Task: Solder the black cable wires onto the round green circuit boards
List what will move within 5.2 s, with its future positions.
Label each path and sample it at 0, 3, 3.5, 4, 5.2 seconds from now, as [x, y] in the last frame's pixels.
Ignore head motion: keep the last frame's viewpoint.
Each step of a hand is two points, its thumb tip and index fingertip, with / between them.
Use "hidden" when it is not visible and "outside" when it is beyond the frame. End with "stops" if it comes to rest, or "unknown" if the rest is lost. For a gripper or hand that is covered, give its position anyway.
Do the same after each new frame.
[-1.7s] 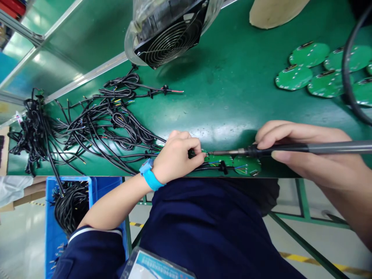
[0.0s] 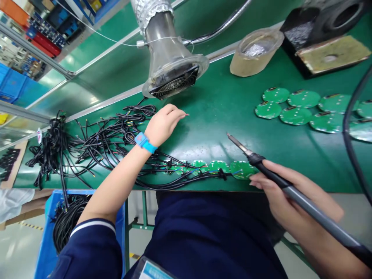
soldering iron: [291, 191] [332, 188] [341, 187] [349, 186] outside
strip of round green circuit boards with wires: [216, 168] [207, 172] [207, 172] [207, 172] [205, 168]
bundled black cable with red lead: [142, 113] [168, 134] stops
left hand: [186, 118]/[188, 118] [230, 172]/[219, 172] [160, 137]/[162, 136] [157, 115]/[158, 117] [253, 175]/[245, 179]
right hand: [257, 181]/[260, 163] [329, 187]/[331, 190] unknown

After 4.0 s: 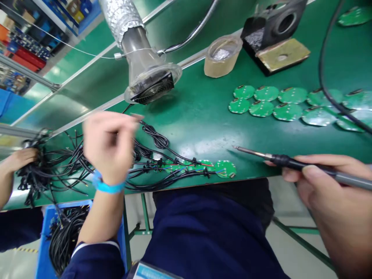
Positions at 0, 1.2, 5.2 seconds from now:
soldering iron: [302, 166] [331, 183] [295, 33]
left hand: [133, 123]/[135, 124] [230, 167]/[225, 171] [107, 128]/[112, 124]
right hand: [295, 165]/[296, 158] [322, 177]/[313, 175] [197, 126]/[199, 119]

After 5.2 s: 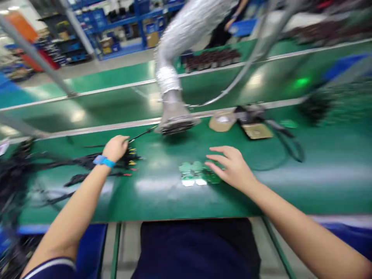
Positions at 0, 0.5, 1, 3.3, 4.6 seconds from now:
soldering iron: [269, 122] [269, 122] [269, 122] hidden [240, 252]
single round green circuit board: [289, 124] [297, 121] hidden [200, 201] [199, 200]
long black cable: [131, 140] [110, 138] [118, 164] [135, 173] [138, 175]
left hand: [128, 143]/[131, 141] [121, 139]/[124, 136] [154, 175]/[159, 165] [197, 206]/[195, 209] [196, 205]/[194, 208]
right hand: [213, 163]/[214, 158] [298, 109]/[302, 108] unknown

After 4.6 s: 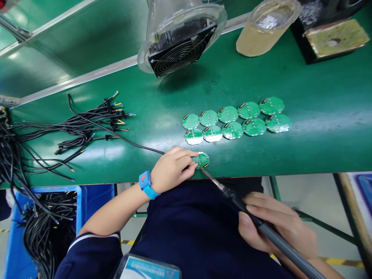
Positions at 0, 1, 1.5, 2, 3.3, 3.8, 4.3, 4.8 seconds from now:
soldering iron: [256, 221] [254, 224] [259, 221] [265, 217] hidden hidden hidden [307, 172]
single round green circuit board: [202, 160] [202, 159] [202, 160] [201, 160] [201, 161] [204, 152] [204, 152] [209, 149]
bundled black cable with red lead: [74, 143] [74, 143] [74, 143] [74, 143] [74, 143] [79, 146] [74, 146] [136, 155]
left hand: [197, 165]/[194, 168] [197, 165]/[195, 167] [198, 165]/[195, 169] [197, 164]/[195, 169] [193, 159]/[194, 168] [125, 143]/[127, 142] [107, 144]/[109, 142] [202, 153]/[202, 153]

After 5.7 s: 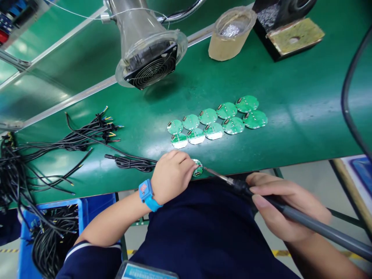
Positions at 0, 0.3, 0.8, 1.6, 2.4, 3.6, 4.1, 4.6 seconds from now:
soldering iron: [279, 206] [276, 205] [272, 209] [272, 207] hidden hidden hidden [281, 136]
long black cable: [72, 170] [72, 170] [72, 170] [72, 170] [72, 170] [72, 170] [67, 182] [48, 187]
right hand: [252, 195]/[254, 192] [249, 194]/[250, 193] [249, 197]/[249, 195] [247, 195]/[246, 191] unknown

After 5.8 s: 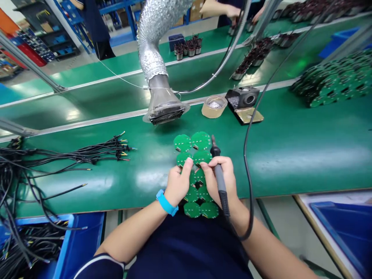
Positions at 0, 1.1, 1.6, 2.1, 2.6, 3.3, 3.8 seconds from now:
soldering iron: [220, 177] [202, 170] [210, 175] [218, 173] [219, 174] [220, 177] [213, 185]
strip of five round green circuit boards: [187, 175] [170, 196] [183, 176] [190, 178] stops
strip of five round green circuit boards: [205, 175] [175, 164] [174, 161] stops
bunch of black cables: [99, 152] [99, 152] [104, 155] [85, 135] [79, 129] [131, 155] [129, 152]
left hand: [191, 159]/[194, 174] [163, 208]/[161, 197] [118, 150]/[120, 141] [98, 138]/[92, 141] [85, 128]/[82, 126] [147, 158]/[148, 156] [151, 153]/[149, 152]
right hand: [203, 163]/[211, 165] [189, 173]/[192, 170] [204, 181]/[199, 180] [214, 181]/[204, 179] unknown

